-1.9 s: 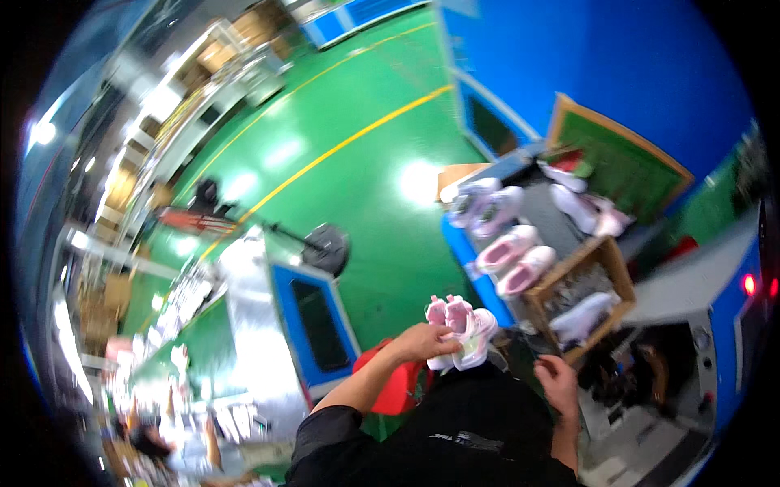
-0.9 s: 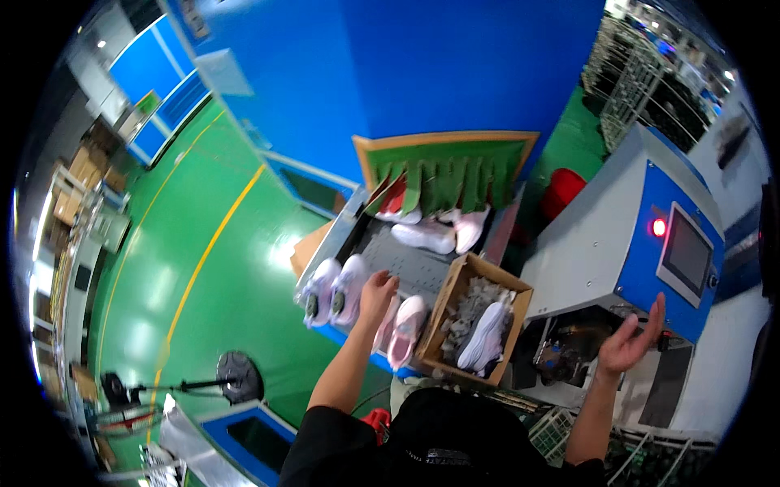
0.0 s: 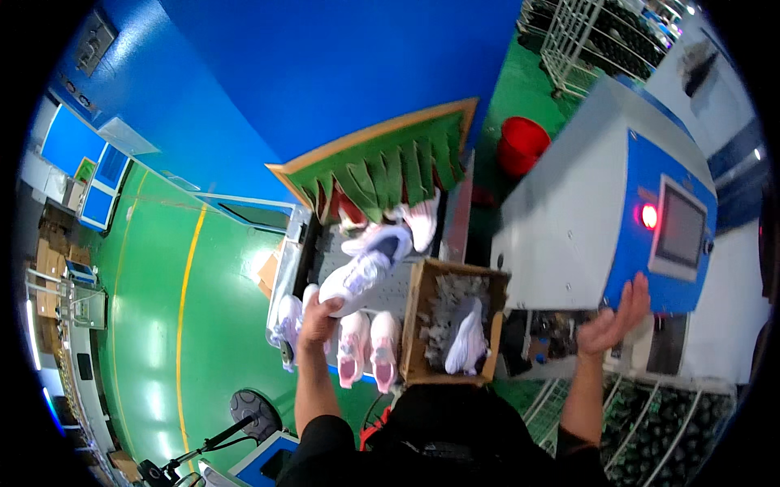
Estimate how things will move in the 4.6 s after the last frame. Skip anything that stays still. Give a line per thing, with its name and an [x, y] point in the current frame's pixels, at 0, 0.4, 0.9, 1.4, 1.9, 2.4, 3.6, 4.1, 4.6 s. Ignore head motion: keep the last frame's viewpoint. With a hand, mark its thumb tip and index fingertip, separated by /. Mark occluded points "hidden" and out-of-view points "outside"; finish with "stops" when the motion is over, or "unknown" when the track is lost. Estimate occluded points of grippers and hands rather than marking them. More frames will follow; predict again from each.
lavender sneaker: [363, 270] [409, 347] [467, 340] [431, 327] [432, 327] [436, 331] outside hidden hidden
lavender sneaker: [467, 337] [467, 337] [469, 328] [471, 319] [463, 328] [466, 340] outside hidden hidden
pink sneaker: [353, 347] [353, 347] [353, 347] [353, 347] [353, 347] [353, 347] [353, 347] [353, 347] [358, 305]
left hand: [337, 298]/[344, 281] [403, 306]/[403, 300] [450, 380]/[459, 357] [443, 367]/[450, 354] [455, 380]/[458, 360] [445, 373]/[441, 357] outside [368, 303]/[364, 299] [364, 336]/[353, 340]
right hand: [612, 315]/[628, 288] [471, 369]/[471, 364] [465, 358]/[460, 353] [469, 355]/[472, 345] [472, 375]/[469, 362] [502, 394]/[500, 383] [489, 391]/[485, 381] [628, 314]/[646, 293] [624, 326]/[643, 294]

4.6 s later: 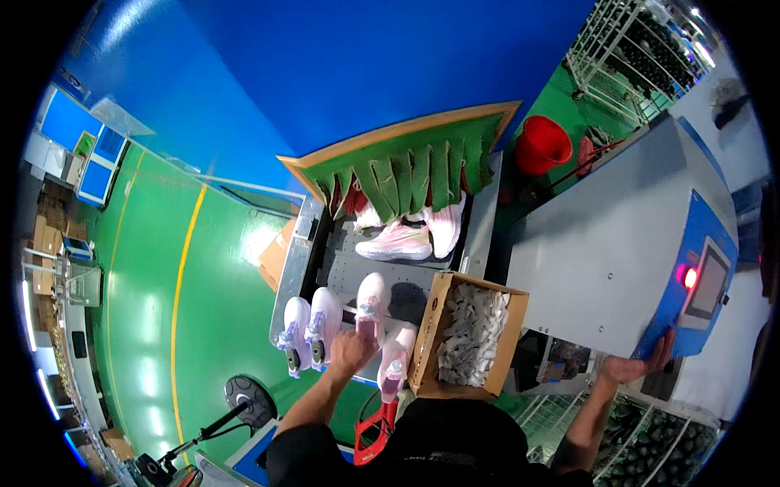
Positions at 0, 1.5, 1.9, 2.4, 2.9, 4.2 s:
pink sneaker: [395, 242] [527, 343] [540, 383] [544, 403] [527, 400] [576, 343]
pink sneaker: [370, 309] [366, 352] stops
dark green shoe last: hidden [553, 350] [587, 388] [587, 426] hidden hidden
left hand: [375, 341]/[363, 345] [512, 448]/[512, 417] [555, 459]/[550, 455] [571, 447]/[574, 439] [558, 412]/[551, 412] [500, 368]/[487, 366]
right hand: [643, 366]/[664, 337] [563, 400]/[566, 362] [590, 422]/[577, 402] [586, 448]/[587, 415] [568, 446]/[583, 403] [573, 368]/[605, 352]

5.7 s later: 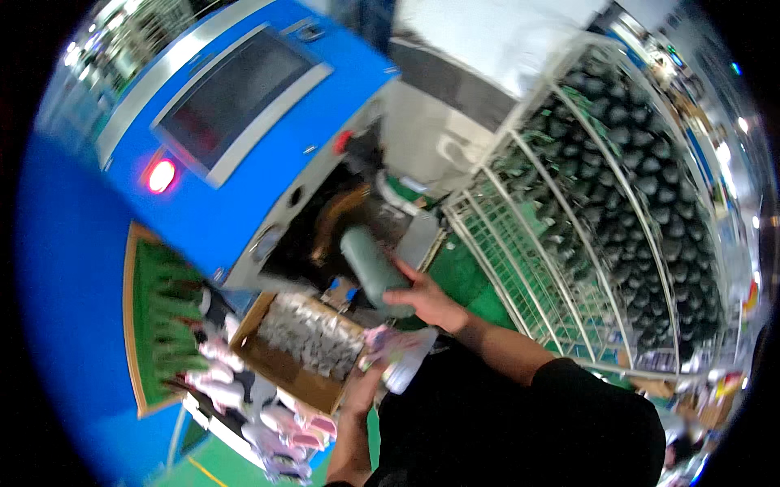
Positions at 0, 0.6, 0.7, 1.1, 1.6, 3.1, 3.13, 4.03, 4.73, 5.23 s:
pink sneaker: [400, 354] [452, 350] [461, 353] [471, 331] [472, 333] [280, 357] [285, 360] stops
pink sneaker: [216, 391] [216, 391] [216, 391] [216, 391] [216, 391] [216, 391] [216, 391] [258, 400] [432, 295] [395, 236]
dark green shoe last: [375, 270] [510, 304] [519, 287] [533, 215] hidden hidden hidden hidden hidden hidden
left hand: [383, 358]/[382, 352] [446, 353]/[435, 357] [456, 361]/[448, 362] [482, 358]/[476, 356] [482, 356]/[476, 355] [309, 384]/[306, 386] [305, 387]/[304, 388] [272, 436]/[264, 415] [386, 300]/[390, 300] [401, 276]/[403, 276]
right hand: [392, 298]/[390, 260] [508, 316]/[517, 303] [517, 301]/[525, 287] [532, 233]/[539, 223] [550, 258]/[559, 243] [356, 268]/[338, 245] [342, 256]/[320, 228] [312, 371]/[278, 375] [441, 291]/[410, 260] [392, 248]/[370, 199]

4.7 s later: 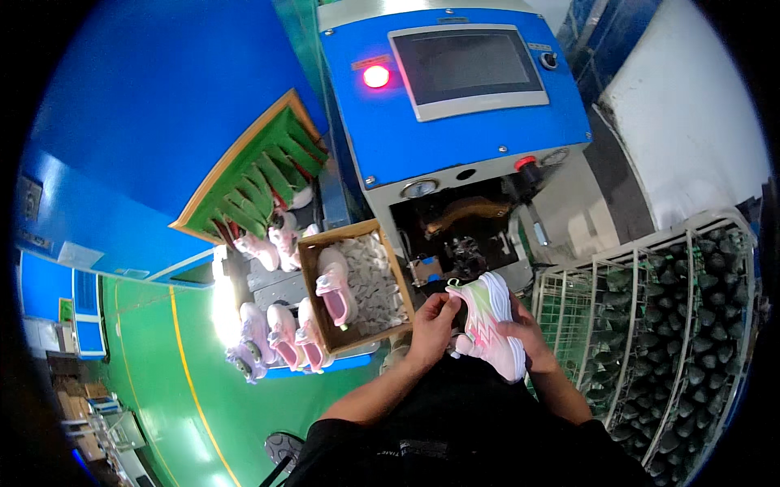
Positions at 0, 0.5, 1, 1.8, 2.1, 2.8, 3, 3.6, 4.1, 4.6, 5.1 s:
pink sneaker: [490, 325] [496, 261] [497, 275] [494, 306] [504, 269] [485, 244] [486, 260] [450, 346] [463, 377] [466, 390] [404, 370]
dark green shoe last: [461, 314] hidden hidden [476, 291] hidden hidden hidden [472, 271] [504, 366] hidden hidden
small white paper strip: hidden [480, 288] [462, 307] hidden hidden hidden hidden hidden hidden hidden hidden
left hand: [454, 302]/[456, 304] [476, 295]/[476, 296] [457, 313]/[459, 314] [477, 340]/[478, 326] [481, 308]/[481, 292] [454, 307]/[456, 310] [454, 307]/[457, 310] [440, 349]/[441, 345] [440, 378]/[438, 372] [449, 408]/[443, 400] [349, 384]/[354, 372]
right hand: [499, 327]/[495, 288] [489, 268]/[501, 220] [495, 276]/[507, 230] [509, 310]/[506, 283] [509, 275]/[524, 234] [481, 258]/[488, 219] [480, 271]/[498, 237] [472, 281]/[473, 265] [496, 382]/[510, 367] [544, 419]/[553, 420] [494, 398]/[493, 399]

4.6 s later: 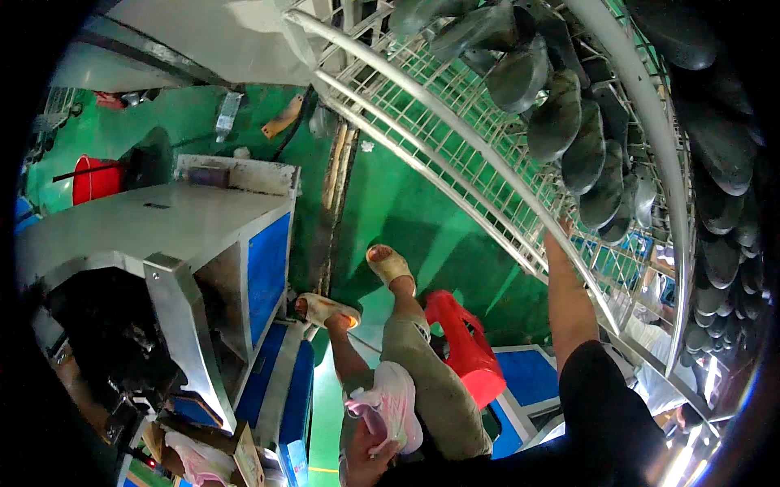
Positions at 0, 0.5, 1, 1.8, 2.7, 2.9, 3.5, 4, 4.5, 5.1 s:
pink sneaker: [201, 460] [201, 460] [195, 458] outside hidden hidden hidden hidden hidden hidden
pink sneaker: [388, 409] outside [190, 434] outside hidden hidden hidden hidden hidden hidden
pink sneaker: [182, 421] [182, 421] [182, 421] [182, 421] [182, 421] [181, 419] outside hidden outside [129, 455]
dark green shoe last: hidden hidden hidden hidden hidden hidden outside outside [198, 483] hidden
left hand: [399, 435]/[388, 422] outside [227, 449]/[225, 446] outside [196, 415]/[208, 410] [191, 415]/[202, 407] outside outside [176, 465]/[188, 460] [203, 410]/[202, 394]
right hand: [552, 222]/[563, 211] [459, 311]/[459, 311] [358, 334]/[363, 325] [274, 334]/[275, 312] unknown

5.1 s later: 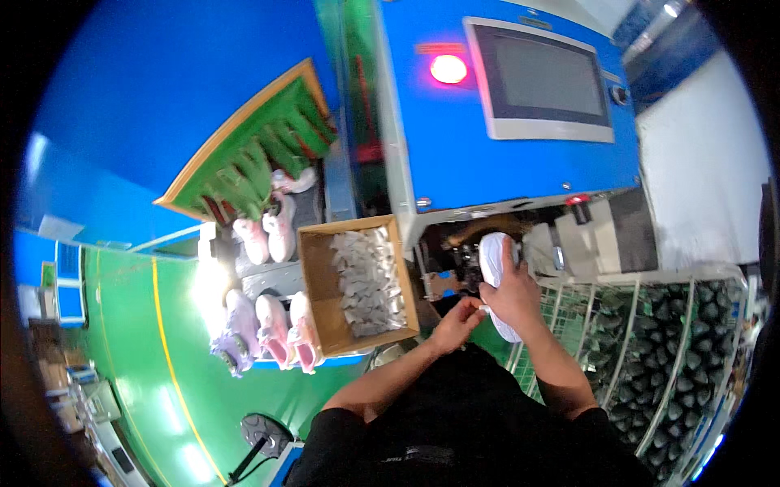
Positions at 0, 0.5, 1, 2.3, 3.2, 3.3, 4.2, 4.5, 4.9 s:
pink sneaker: [500, 284] [501, 266] [484, 369] [492, 412] [460, 392] [461, 398] [327, 300] stops
pink sneaker: [280, 229] [280, 229] [280, 229] [280, 229] [280, 229] [280, 229] [280, 229] [286, 220] [302, 251]
dark green shoe last: hidden hidden [497, 296] [490, 426] hidden hidden hidden hidden hidden
small white paper strip: [484, 309] [369, 303] hidden hidden hidden hidden hidden hidden hidden
left hand: [483, 313]/[483, 308] [376, 306]/[366, 303] [469, 337]/[481, 363] [477, 411]/[471, 405] [438, 412]/[429, 397] [437, 419]/[430, 401] [308, 288]/[309, 296] [290, 222]/[276, 217] [287, 285]/[273, 265]
right hand: [491, 284]/[517, 235] [491, 270]/[519, 229] [477, 400]/[500, 357] [485, 432]/[495, 433] [574, 296]/[572, 295] [568, 298]/[565, 294] [503, 220]/[514, 180] [475, 232]/[502, 183] [453, 253]/[475, 209]

